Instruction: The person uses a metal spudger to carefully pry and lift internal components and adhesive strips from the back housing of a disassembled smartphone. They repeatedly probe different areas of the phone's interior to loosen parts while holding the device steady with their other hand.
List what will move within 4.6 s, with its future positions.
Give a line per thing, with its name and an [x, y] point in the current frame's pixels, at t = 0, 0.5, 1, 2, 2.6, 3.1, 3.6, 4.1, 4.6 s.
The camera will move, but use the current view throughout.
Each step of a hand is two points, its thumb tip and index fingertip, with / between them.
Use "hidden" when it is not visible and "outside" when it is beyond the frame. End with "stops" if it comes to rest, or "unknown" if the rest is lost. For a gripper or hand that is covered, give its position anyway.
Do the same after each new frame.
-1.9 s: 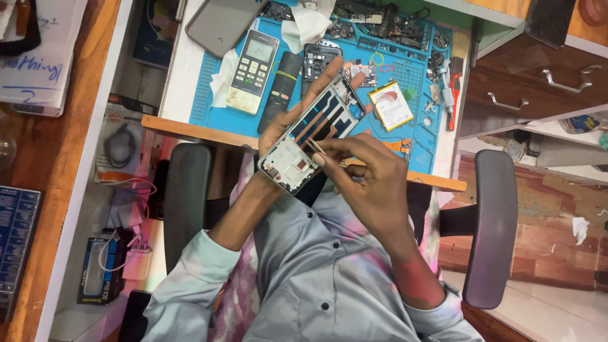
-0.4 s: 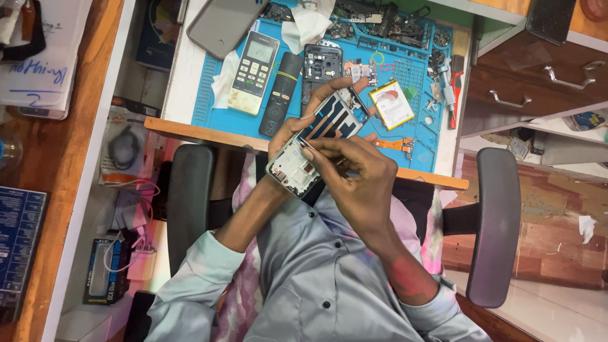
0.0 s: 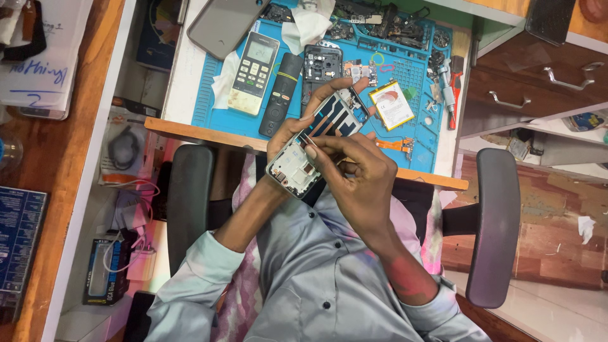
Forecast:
left hand: [306, 117]/[348, 78] [306, 118]/[346, 80] [306, 115]/[346, 84] [303, 119]/[347, 82] [303, 118]/[346, 81] [308, 120]/[348, 81] [307, 121]/[348, 85] [313, 120]/[352, 92] [312, 122]/[353, 89]

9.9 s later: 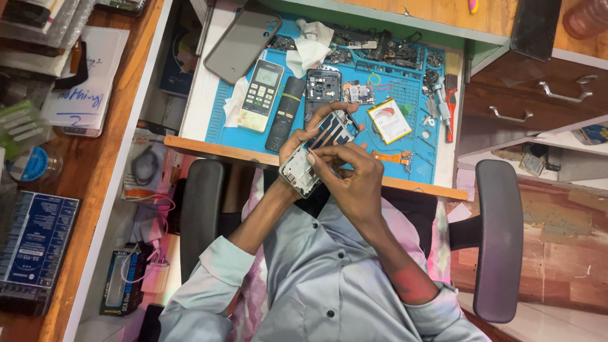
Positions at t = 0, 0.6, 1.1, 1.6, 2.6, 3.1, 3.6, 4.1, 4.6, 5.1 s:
thin metal spudger: [315, 154] [316, 151] [320, 149] [368, 133] [445, 142] [358, 133] stops
left hand: [313, 129]/[343, 105] [316, 132]/[343, 104] [317, 130]/[342, 104] [311, 128]/[339, 99] [306, 128]/[340, 89] [317, 128]/[351, 96] [319, 132]/[351, 98] stops
right hand: [312, 158]/[315, 150] [312, 155]/[318, 143] [314, 149]/[321, 143] [362, 126]/[366, 126] [443, 142]/[447, 125] [357, 137]/[360, 125] stops

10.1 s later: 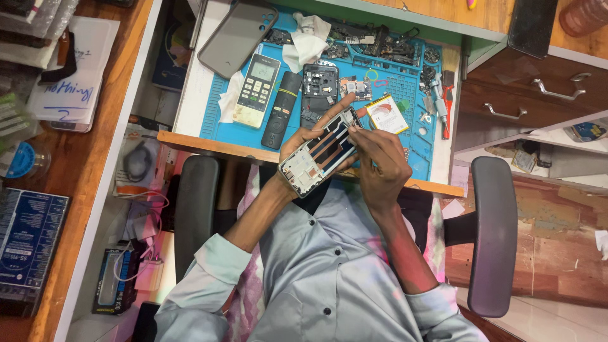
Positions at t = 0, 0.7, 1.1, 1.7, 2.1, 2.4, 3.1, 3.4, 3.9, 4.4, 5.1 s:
thin metal spudger: [353, 136] [353, 137] [352, 138] [354, 135] [354, 135] [353, 134] [353, 138] [358, 136] [356, 131] [351, 133] [434, 155]
left hand: [317, 130]/[351, 95] [318, 134]/[351, 99] [320, 134]/[351, 99] [319, 134]/[348, 97] [319, 135]/[349, 97] [321, 134]/[350, 97] [321, 135]/[352, 100] [321, 136]/[351, 102] [320, 134]/[350, 101] [324, 135]/[354, 105] [311, 129]/[323, 80]
right hand: [356, 140]/[354, 127] [358, 136]/[353, 130] [356, 136]/[351, 129] [353, 137]/[353, 125] [355, 138]/[354, 126] [352, 137]/[353, 125] [355, 137]/[355, 128] [365, 136]/[358, 129] [351, 135]/[353, 127] [348, 138]/[350, 127] [437, 160]/[439, 152]

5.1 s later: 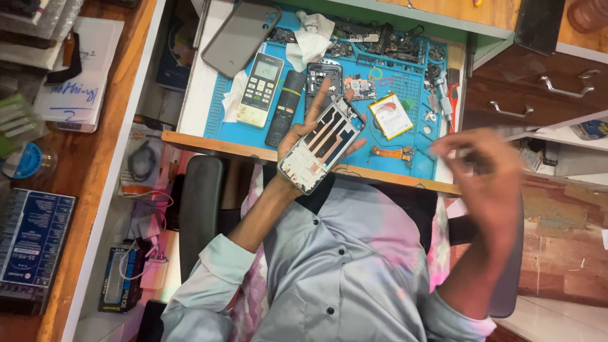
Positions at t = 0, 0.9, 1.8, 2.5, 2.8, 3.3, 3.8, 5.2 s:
disassembled smartphone housing: [321, 145] [312, 139] [316, 142] [302, 140] [313, 130] [330, 136] [337, 134] [336, 143]
thin metal spudger: [439, 154] [337, 170] [330, 167] [346, 170] [365, 154] [395, 129] [376, 135] [362, 133]
left hand: [314, 127]/[327, 78] [301, 129]/[326, 74] [315, 142]/[328, 78] [308, 153]/[266, 72] [301, 114]/[328, 88] [352, 175]/[349, 135] [367, 165]/[349, 103] [365, 155]/[347, 114]
right hand: [442, 159]/[444, 151] [338, 177]/[340, 166] [329, 172]/[330, 163] [327, 174]/[322, 167] [348, 155]/[343, 147] [388, 131]/[381, 122] [377, 139]/[377, 127] [362, 138]/[366, 127]

